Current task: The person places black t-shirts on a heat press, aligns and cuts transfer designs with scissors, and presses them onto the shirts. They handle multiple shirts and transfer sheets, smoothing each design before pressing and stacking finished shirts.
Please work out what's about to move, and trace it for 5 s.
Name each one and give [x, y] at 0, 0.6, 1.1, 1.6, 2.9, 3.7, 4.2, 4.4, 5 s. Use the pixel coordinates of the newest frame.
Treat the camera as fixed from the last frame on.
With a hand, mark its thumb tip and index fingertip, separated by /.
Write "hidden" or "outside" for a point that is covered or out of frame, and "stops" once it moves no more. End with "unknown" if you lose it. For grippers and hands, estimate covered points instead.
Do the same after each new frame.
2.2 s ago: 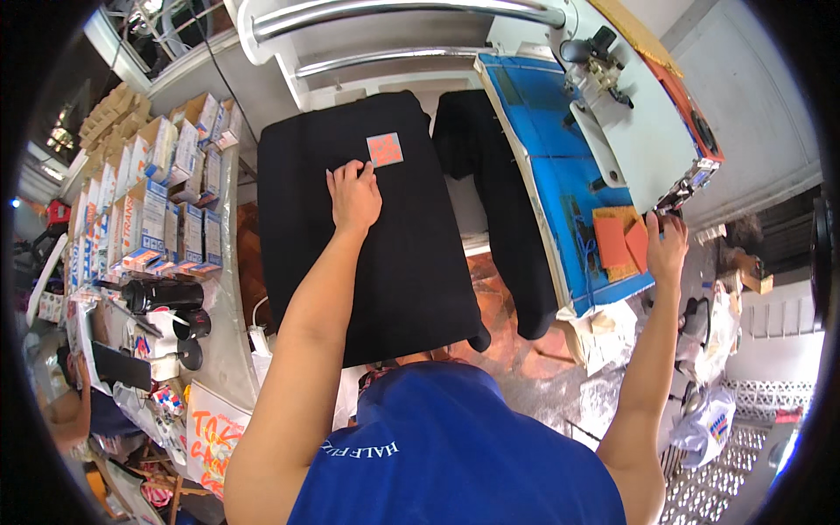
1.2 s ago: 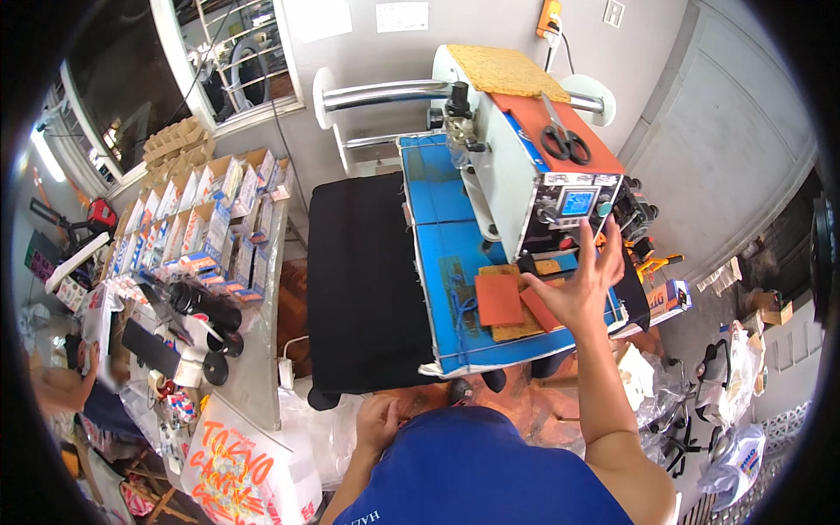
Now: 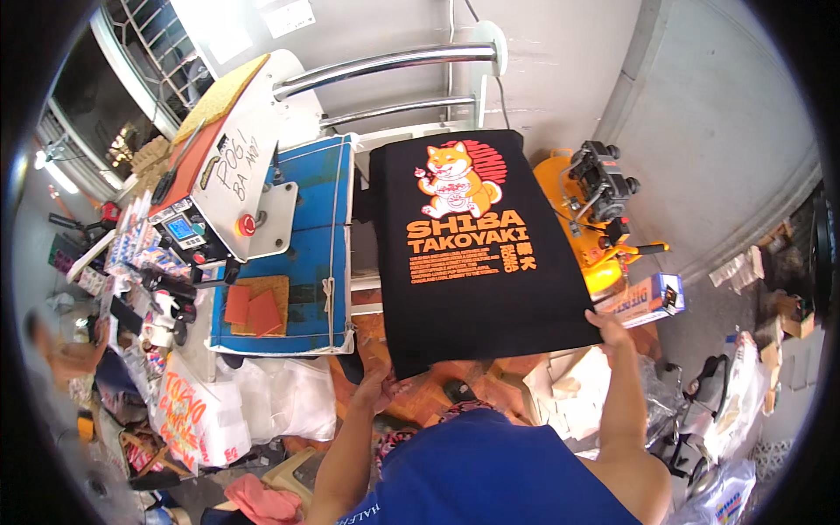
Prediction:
black Shiba Takoyaki t-shirt: [472, 249] [379, 208] hidden hidden hidden hidden hidden hidden hidden
left hand: [389, 359]/[401, 357] [375, 399]/[378, 390] unknown
right hand: [586, 309]/[581, 302] outside/[292, 12] unknown

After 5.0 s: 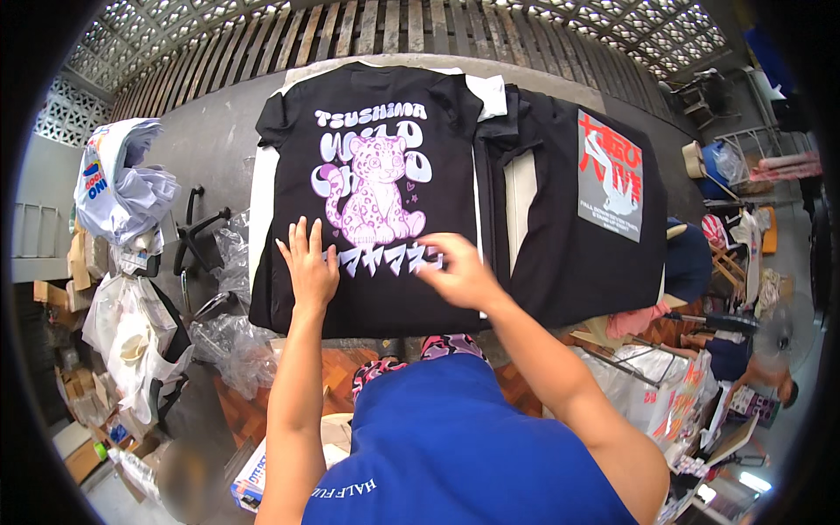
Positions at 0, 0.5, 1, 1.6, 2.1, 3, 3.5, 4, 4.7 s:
left hand: [329, 249]/[317, 223] [336, 254]/[323, 223] [332, 256]/[320, 224] [324, 253]/[314, 223] [340, 230]/[338, 202] [534, 344]/[536, 346] [577, 345]/[576, 340] [594, 422]/[590, 419] [607, 505]/[606, 501]
right hand: [419, 268]/[422, 243] [583, 83]/[590, 66] [463, 81]/[470, 65] [469, 220]/[470, 194] [535, 295]/[560, 280] outside outside outside outside

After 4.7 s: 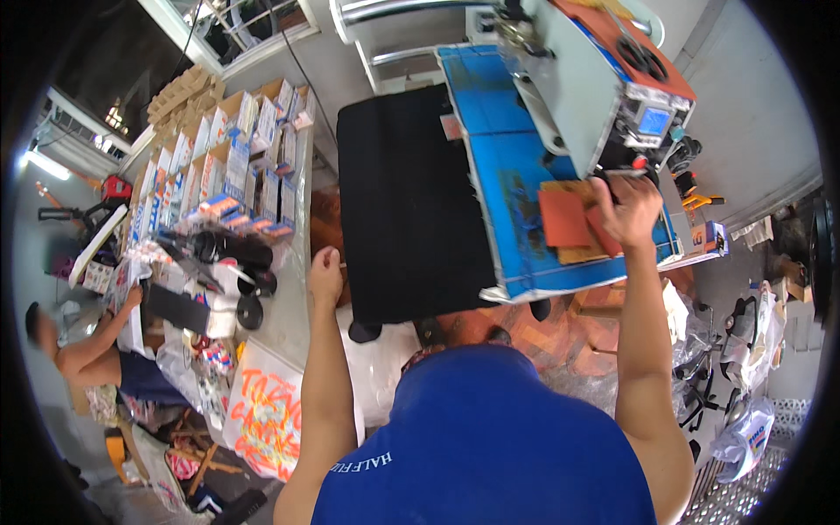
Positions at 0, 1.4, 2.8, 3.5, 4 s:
sliding heat press head with blue plate: [571, 151] [630, 114] stops
black t-shirt with small orange logo: [413, 217] [688, 346] [439, 276] [432, 206] [430, 206]
left hand: [334, 250]/[330, 249] [626, 290]/[635, 279] [227, 283]/[221, 281] [308, 107]/[309, 111] [361, 188]/[345, 168]

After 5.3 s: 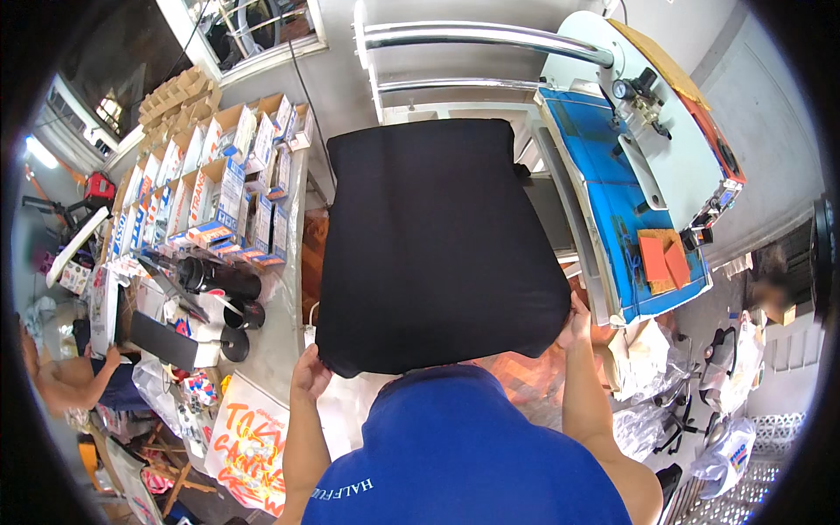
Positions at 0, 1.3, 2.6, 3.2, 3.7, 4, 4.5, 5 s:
black t-shirt with small orange logo: [433, 249] [442, 249] [431, 245] [435, 238] [426, 237] [422, 236] [428, 239] [435, 238]
left hand: [315, 344]/[326, 335] [325, 340]/[337, 333] [341, 154]/[335, 166] [367, 143]/[365, 140] [329, 169]/[348, 173] [304, 168]/[312, 178] [313, 162]/[308, 179] [324, 171]/[316, 185]
right hand: [571, 294]/[557, 287] [560, 308]/[549, 306] [494, 138]/[500, 146] [474, 136]/[482, 135] [497, 148]/[486, 158] [514, 150]/[516, 153] [526, 150]/[531, 153] [514, 160]/[518, 161]

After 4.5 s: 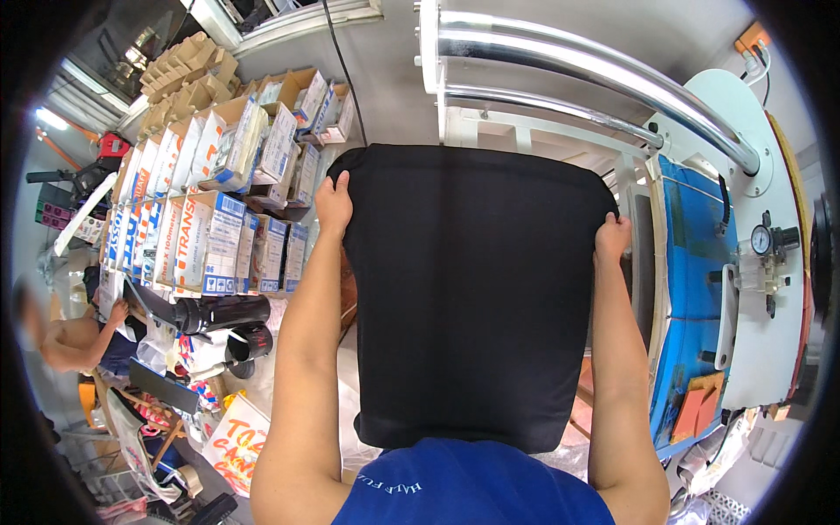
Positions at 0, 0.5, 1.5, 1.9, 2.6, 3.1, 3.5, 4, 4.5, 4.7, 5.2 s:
black t-shirt with small orange logo: [470, 295] [477, 294] [470, 292] [466, 285] [467, 295] [475, 311] [477, 331] stops
Tokyo Canine Crew transfer sheet: [239, 449] [239, 449] [239, 449] [239, 449] [239, 449] [239, 449] [239, 449] [239, 449] [251, 474] [242, 498] outside
left hand: [344, 171]/[337, 188] [358, 184]/[346, 196] [360, 235]/[375, 252] [320, 194]/[346, 194] [338, 200]/[346, 201] [356, 383]/[369, 380] [326, 386]/[336, 386] [350, 399]/[340, 391] [298, 433]/[274, 422] [246, 463]/[234, 452] outside/[289, 521]
right hand: [611, 211]/[614, 214] [593, 218]/[597, 220] [591, 240]/[567, 250] [618, 232]/[606, 218] [608, 230]/[604, 221] [584, 387]/[566, 379] [600, 395]/[587, 384] [618, 387]/[620, 377] [804, 272]/[809, 265] [802, 258]/[807, 251] unknown

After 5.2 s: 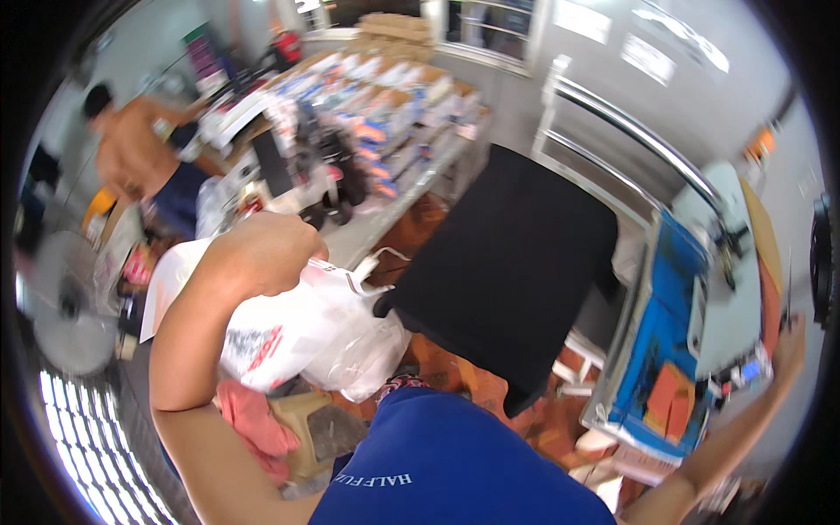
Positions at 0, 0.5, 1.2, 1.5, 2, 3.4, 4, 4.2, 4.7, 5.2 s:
Tokyo Canine Crew transfer sheet: [236, 295] [508, 219] [499, 261] [503, 266] [501, 275] [477, 291] [464, 295] [463, 291] [468, 274] [468, 274]
black-handled scissors: [787, 312] [644, 439] [518, 395] [502, 386] [499, 380] [517, 364] [528, 340] [536, 332] [569, 357] [588, 350]
strip of transfer film: hidden hidden hidden hidden hidden [576, 312] [576, 312] [576, 312] [560, 309] [487, 364]
left hand: [286, 269]/[307, 264] [491, 257]/[490, 225] [498, 338]/[514, 326] [507, 334]/[513, 332] [506, 343]/[514, 342] [487, 367]/[499, 365] [470, 336]/[469, 302] [466, 327]/[465, 297] [527, 369]/[550, 352] [521, 370]/[530, 365]
right hand: [790, 320]/[793, 312] [636, 433]/[651, 413] [503, 404]/[513, 395] [492, 397]/[497, 387] [498, 375]/[499, 373] [516, 358]/[517, 356] [529, 331]/[529, 332] [534, 326]/[534, 328] [579, 365]/[567, 345] [608, 348]/[594, 332]

